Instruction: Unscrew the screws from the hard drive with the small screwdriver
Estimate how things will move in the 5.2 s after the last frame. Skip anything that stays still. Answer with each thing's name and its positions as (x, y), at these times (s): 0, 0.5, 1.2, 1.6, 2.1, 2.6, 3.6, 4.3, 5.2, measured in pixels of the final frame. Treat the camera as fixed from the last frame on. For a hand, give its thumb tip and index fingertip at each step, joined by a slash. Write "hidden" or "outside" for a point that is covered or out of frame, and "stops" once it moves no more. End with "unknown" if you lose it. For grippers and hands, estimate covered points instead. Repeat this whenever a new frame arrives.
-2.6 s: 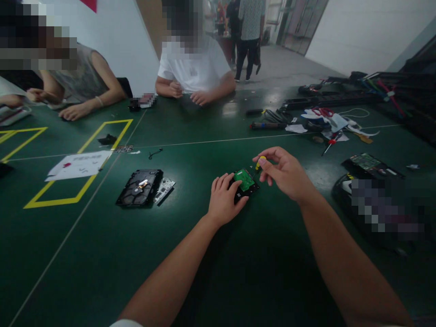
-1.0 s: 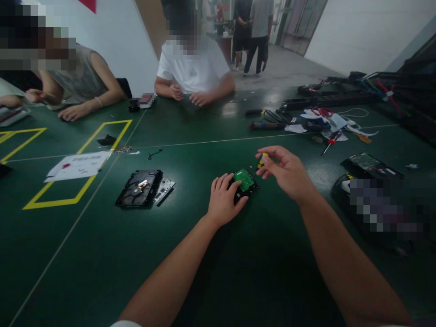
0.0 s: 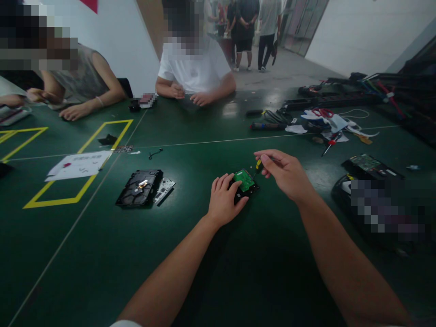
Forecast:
right hand: (261, 155)/(254, 154) (255, 160)/(261, 158) (261, 156)/(252, 154) (255, 162)/(260, 159) (255, 161)/(257, 157) (256, 159)/(259, 159) (260, 158)/(254, 159) (262, 157)/(256, 157) (258, 157)/(255, 158)

